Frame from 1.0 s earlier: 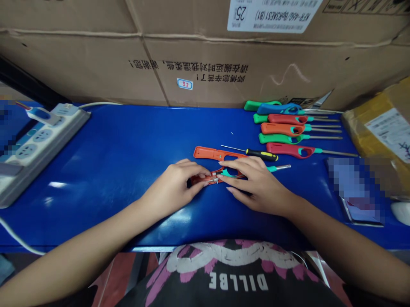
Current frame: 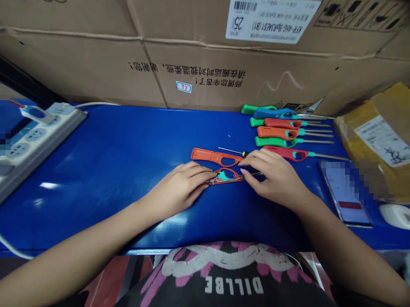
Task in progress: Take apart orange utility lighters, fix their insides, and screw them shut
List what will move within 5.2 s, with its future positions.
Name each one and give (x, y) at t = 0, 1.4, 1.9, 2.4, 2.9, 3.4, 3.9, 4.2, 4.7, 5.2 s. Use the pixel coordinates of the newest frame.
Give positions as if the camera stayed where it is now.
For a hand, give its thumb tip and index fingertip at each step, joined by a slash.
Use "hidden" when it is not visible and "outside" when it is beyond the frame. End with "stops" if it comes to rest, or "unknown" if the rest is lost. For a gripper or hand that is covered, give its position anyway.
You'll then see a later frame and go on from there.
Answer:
orange utility lighter body with metal nozzle: (220, 177) (226, 183) (226, 182) (226, 179) (221, 175) (219, 175) (225, 172) (226, 174) (227, 172) (222, 173)
orange lighter casing half: (216, 157) (221, 173) (222, 174) (220, 165) (215, 160) (214, 160) (216, 164) (219, 166) (220, 164) (220, 169)
left hand: (208, 185)/(219, 177) (209, 183)/(214, 169) (209, 181)/(214, 170) (208, 177)/(210, 163) (206, 171)/(205, 158) (206, 170)/(205, 159) (209, 175)/(207, 163) (211, 177)/(209, 166) (209, 177)/(210, 164) (209, 178)/(215, 166)
right hand: (244, 170)/(239, 168) (247, 186)/(248, 178) (248, 182)/(246, 186) (245, 183)/(243, 183) (247, 179)/(243, 183) (246, 180)/(240, 182) (245, 170)/(244, 174) (246, 171)/(246, 177) (251, 163)/(247, 153) (241, 174)/(243, 171)

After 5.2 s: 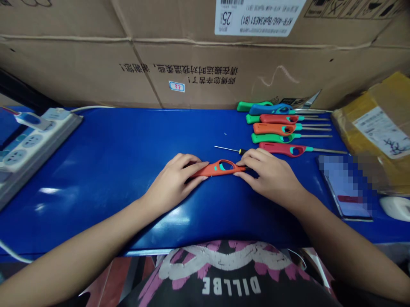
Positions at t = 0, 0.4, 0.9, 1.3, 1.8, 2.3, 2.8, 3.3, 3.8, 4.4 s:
orange utility lighter body with metal nozzle: (218, 171) (217, 172) (216, 170) (216, 175) (216, 171) (212, 185) (217, 177) (224, 178) (223, 180) (229, 182)
black and yellow screwdriver: (239, 152) (239, 152) (239, 152) (239, 152) (239, 152) (239, 152) (239, 152) (239, 152) (246, 153) (274, 139)
left hand: (205, 177)/(210, 164) (206, 178)/(208, 165) (200, 176)/(208, 161) (204, 183)/(210, 176) (207, 176)/(213, 163) (208, 195)/(214, 183) (206, 183)/(210, 174) (204, 184)/(211, 168) (204, 185)/(209, 175) (210, 187)/(215, 175)
right hand: (238, 172)/(239, 169) (237, 172)/(240, 171) (237, 171)/(241, 168) (238, 172)/(242, 170) (234, 176)/(226, 164) (227, 187)/(218, 182) (238, 181)/(243, 184) (250, 180)/(248, 177) (255, 157)/(255, 155) (276, 137)/(275, 135)

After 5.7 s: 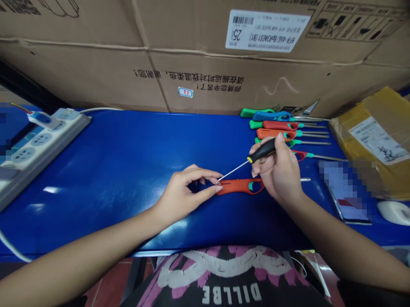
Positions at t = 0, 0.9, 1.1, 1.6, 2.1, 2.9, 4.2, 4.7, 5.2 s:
black and yellow screwdriver: (255, 156) (256, 156) (253, 158) (257, 158) (260, 157) (261, 161) hidden (259, 184) (259, 184)
left hand: (220, 187)/(223, 178) (216, 182)/(219, 183) (214, 181)/(220, 180) (213, 182)/(217, 183) (215, 183)/(215, 178) (216, 186)/(216, 179) (220, 196)/(225, 179) stops
right hand: (280, 131)/(264, 144) (282, 132)/(266, 145) (279, 135)/(264, 145) (289, 136)/(271, 147) (292, 134)/(274, 145) (291, 142)/(277, 149) unknown

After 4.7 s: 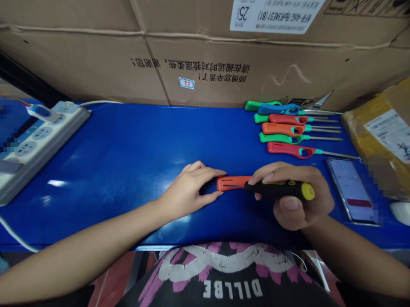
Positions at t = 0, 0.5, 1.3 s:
black and yellow screwdriver: (268, 188) (268, 189) (249, 169)
right hand: (275, 201)/(268, 181) (273, 201)/(266, 180) (250, 172)/(243, 141)

